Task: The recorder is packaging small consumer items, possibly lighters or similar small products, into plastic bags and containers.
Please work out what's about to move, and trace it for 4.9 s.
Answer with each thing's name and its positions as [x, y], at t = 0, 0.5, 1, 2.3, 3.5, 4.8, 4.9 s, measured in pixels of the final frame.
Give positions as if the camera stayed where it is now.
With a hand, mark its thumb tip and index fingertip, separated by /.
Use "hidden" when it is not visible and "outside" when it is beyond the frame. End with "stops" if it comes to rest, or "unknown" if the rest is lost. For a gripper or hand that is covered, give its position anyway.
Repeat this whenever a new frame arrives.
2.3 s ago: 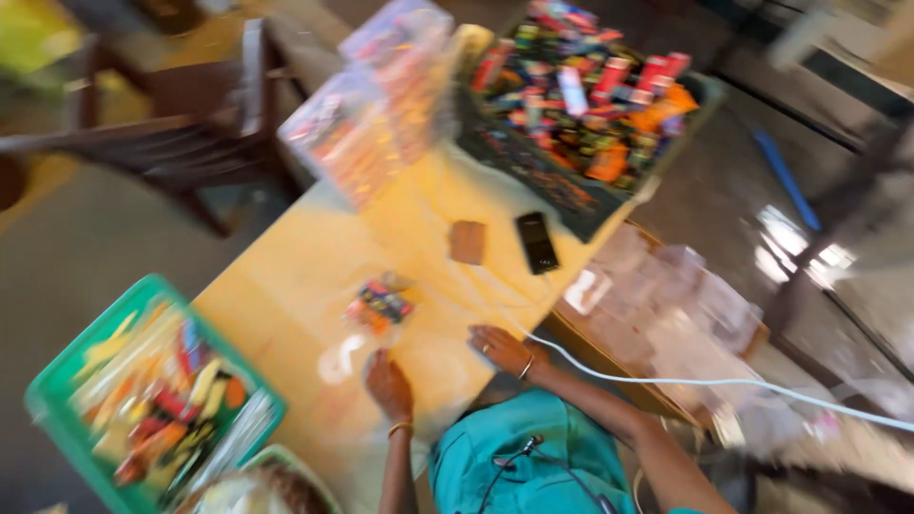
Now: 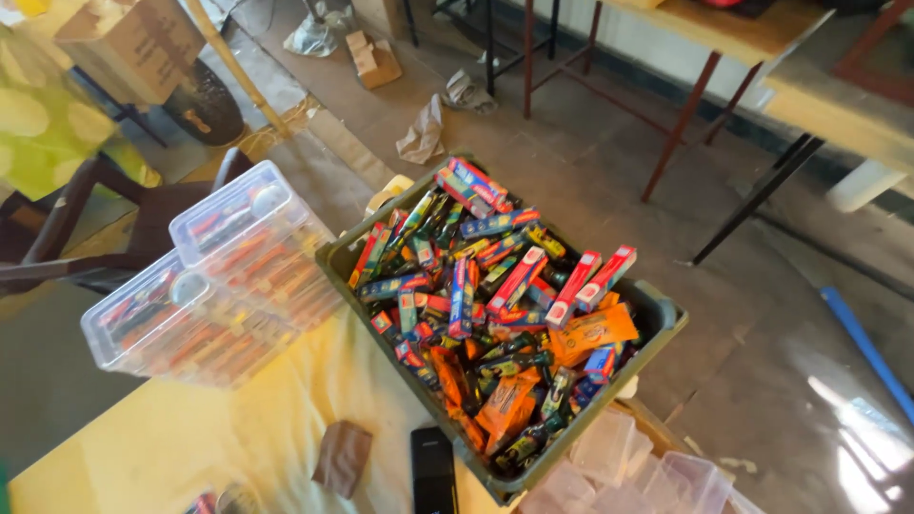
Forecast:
clear plastic box with hinged lid: hidden hidden hidden [443, 275] [401, 314] [334, 372] [334, 373]
right hand: [597, 373]/[572, 352] [590, 356]/[557, 340] [594, 269]/[546, 270] [501, 266]/[460, 270] [452, 273]/[455, 266] [413, 362]/[413, 370] [409, 367]/[411, 375]

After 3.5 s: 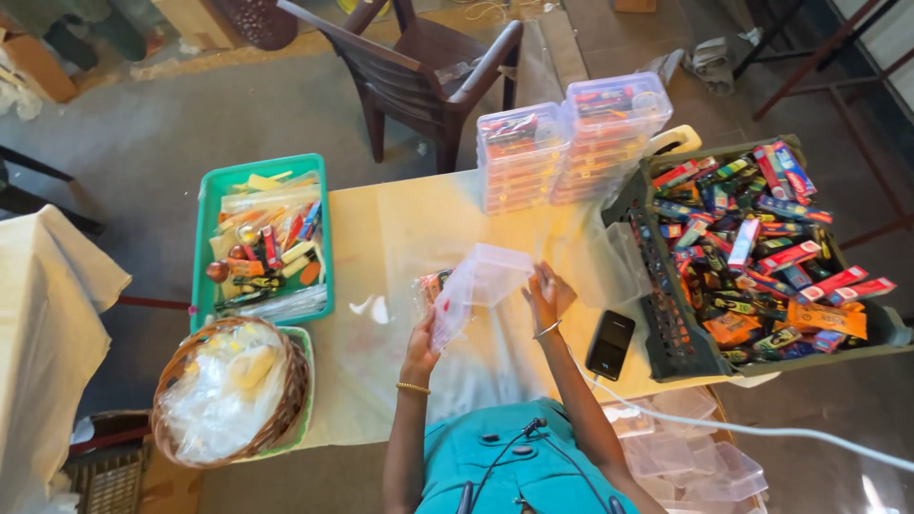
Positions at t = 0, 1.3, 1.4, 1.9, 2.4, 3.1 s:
clear plastic box with hinged lid: [474, 290] [394, 318] [394, 319] [403, 328] [428, 324] [450, 312]
small clear packet of colorful items: [433, 287] [433, 287] [433, 287] [455, 311] [481, 303] [441, 316]
left hand: [428, 305]/[442, 297] [384, 342]/[360, 337] [383, 343]/[359, 339] [395, 351]/[369, 347] [409, 338]/[378, 325] [433, 355]/[422, 339]
right hand: [540, 272]/[542, 266] [465, 339]/[461, 347] [458, 342]/[455, 349] [469, 325]/[466, 332] [512, 296]/[508, 299] [491, 308]/[492, 302]

